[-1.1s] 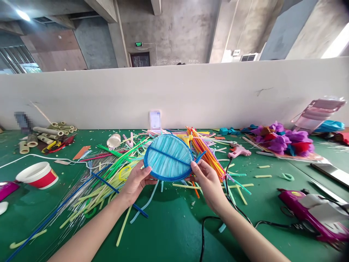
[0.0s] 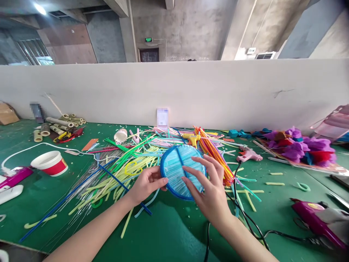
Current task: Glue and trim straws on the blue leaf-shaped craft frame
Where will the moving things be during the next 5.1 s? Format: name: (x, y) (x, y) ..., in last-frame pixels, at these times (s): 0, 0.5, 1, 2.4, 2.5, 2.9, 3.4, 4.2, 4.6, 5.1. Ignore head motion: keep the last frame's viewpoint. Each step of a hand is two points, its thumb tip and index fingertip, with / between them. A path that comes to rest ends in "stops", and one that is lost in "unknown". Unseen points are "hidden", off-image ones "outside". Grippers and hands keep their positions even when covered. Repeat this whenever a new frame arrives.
blue leaf-shaped craft frame: (182, 170) (194, 181) (168, 153) (175, 190) (173, 191) (191, 152) (170, 170) (168, 176) (174, 162) (165, 157)
left hand: (169, 180)/(171, 177) (179, 192)/(179, 188) (159, 163)/(160, 160) (161, 168)/(161, 170) (161, 168)/(161, 172) (151, 155)/(160, 157) (157, 163)/(159, 156) (156, 160)/(159, 161) (164, 170)/(165, 165) (161, 168)/(160, 161)
right hand: (188, 177)/(184, 169) (181, 182)/(177, 181) (181, 188)/(178, 190) (189, 168)/(185, 176) (187, 169)/(181, 175) (202, 163)/(203, 157) (194, 185)/(181, 166) (184, 174)/(185, 171) (191, 168)/(191, 165) (187, 171)/(182, 165)

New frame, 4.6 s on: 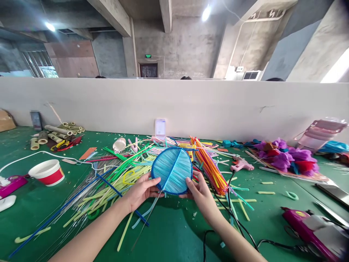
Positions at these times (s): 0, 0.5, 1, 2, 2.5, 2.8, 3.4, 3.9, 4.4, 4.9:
blue leaf-shaped craft frame: (172, 170) (163, 166) (144, 156) (165, 177) (167, 169) (161, 165) (156, 163) (157, 164) (157, 165) (159, 167)
left hand: (162, 179)/(163, 174) (159, 177)/(158, 170) (147, 168)/(144, 163) (144, 162)/(162, 173) (163, 179)/(160, 172) (161, 178)/(162, 174) (154, 173)/(155, 172) (155, 174)/(155, 171) stops
right hand: (187, 176)/(188, 174) (184, 180)/(179, 174) (187, 177)/(184, 176) (189, 176)/(186, 169) (190, 177)/(186, 178) (199, 168)/(188, 174) (189, 175)/(187, 171) (203, 169)/(201, 174) (199, 170)/(196, 174) (196, 172)/(194, 178)

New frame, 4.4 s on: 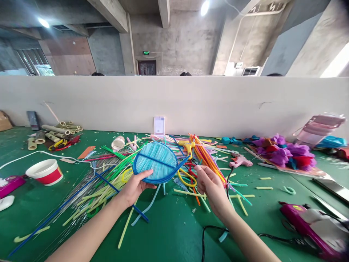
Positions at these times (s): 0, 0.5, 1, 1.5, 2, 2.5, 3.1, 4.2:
blue leaf-shaped craft frame: (156, 162) (157, 164) (159, 166) (161, 168) (158, 166) (159, 165) (152, 160) (157, 163)
right hand: (197, 167)/(195, 171) (195, 169)/(193, 175) (217, 160)/(216, 167) (190, 173)/(192, 182) (196, 167)/(191, 175) (193, 173)/(191, 178) (187, 176)/(193, 180) (189, 174)/(190, 184)

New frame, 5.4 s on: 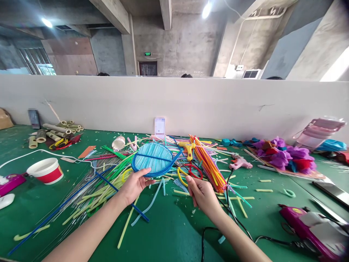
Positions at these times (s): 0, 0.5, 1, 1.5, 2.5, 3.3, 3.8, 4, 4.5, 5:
scissors with yellow and red handles: (187, 173) (187, 173) (186, 173) (189, 168) (186, 184) (182, 185) (183, 185) (183, 186) (184, 189) (188, 187)
left hand: (151, 170)/(149, 168) (151, 170)/(150, 169) (149, 166)/(149, 164) (144, 163)/(145, 163) (141, 162)/(142, 161) (145, 166)/(146, 164) stops
right hand: (186, 177)/(192, 195) (188, 176)/(183, 170) (192, 179)/(189, 169) (189, 175)/(191, 165) (175, 191)/(185, 170) (177, 191)/(179, 173) (180, 187)/(184, 174) (176, 187)/(188, 179) (176, 187)/(188, 190) (182, 181)/(193, 189)

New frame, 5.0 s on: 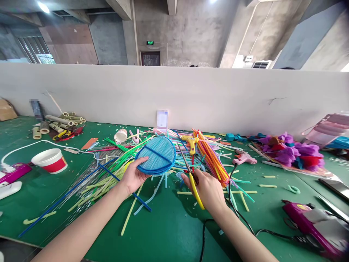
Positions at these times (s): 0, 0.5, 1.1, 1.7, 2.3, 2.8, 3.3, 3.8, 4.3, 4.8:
blue leaf-shaped craft frame: (156, 155) (160, 159) (163, 163) (163, 161) (163, 162) (167, 167) (174, 158) (171, 160) (175, 159) (173, 158)
scissors with yellow and red handles: (192, 180) (187, 190) stops
left hand: (148, 159)/(148, 157) (151, 162)/(153, 159) (157, 168)/(157, 158) (157, 165)/(156, 156) (157, 165)/(157, 156) (158, 164)/(157, 154) (169, 180)/(171, 181) (168, 183)/(168, 184) (169, 181)/(169, 177) (167, 170)/(162, 156)
right hand: (184, 174)/(195, 183) (182, 179)/(180, 178) (181, 184)/(185, 186) (184, 174)/(180, 183) (183, 174)/(179, 187) (184, 174)/(185, 180) (183, 174)/(183, 172) (179, 177)/(180, 176) (182, 173)/(181, 170) (182, 176)/(182, 171)

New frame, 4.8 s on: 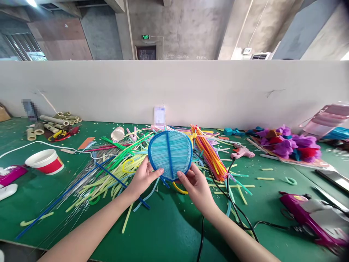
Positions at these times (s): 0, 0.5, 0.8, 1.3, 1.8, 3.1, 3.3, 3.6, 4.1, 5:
blue leaf-shaped craft frame: (170, 154) (163, 158) (150, 148) (150, 150) (149, 149) (151, 145) stops
yellow hot glue gun: (190, 137) (190, 137) (190, 137) (188, 135) (186, 133) (176, 166) stops
left hand: (165, 167)/(159, 153) (155, 161)/(154, 153) (143, 153)/(141, 149) (141, 152)/(140, 150) (140, 151)/(140, 149) (143, 150)/(139, 143) stops
right hand: (179, 172)/(179, 167) (178, 172)/(177, 172) (192, 147)/(193, 149) (190, 138)/(192, 139) (185, 136)/(187, 139) (178, 173)/(180, 177) (177, 173)/(179, 173) (177, 173)/(179, 170) stops

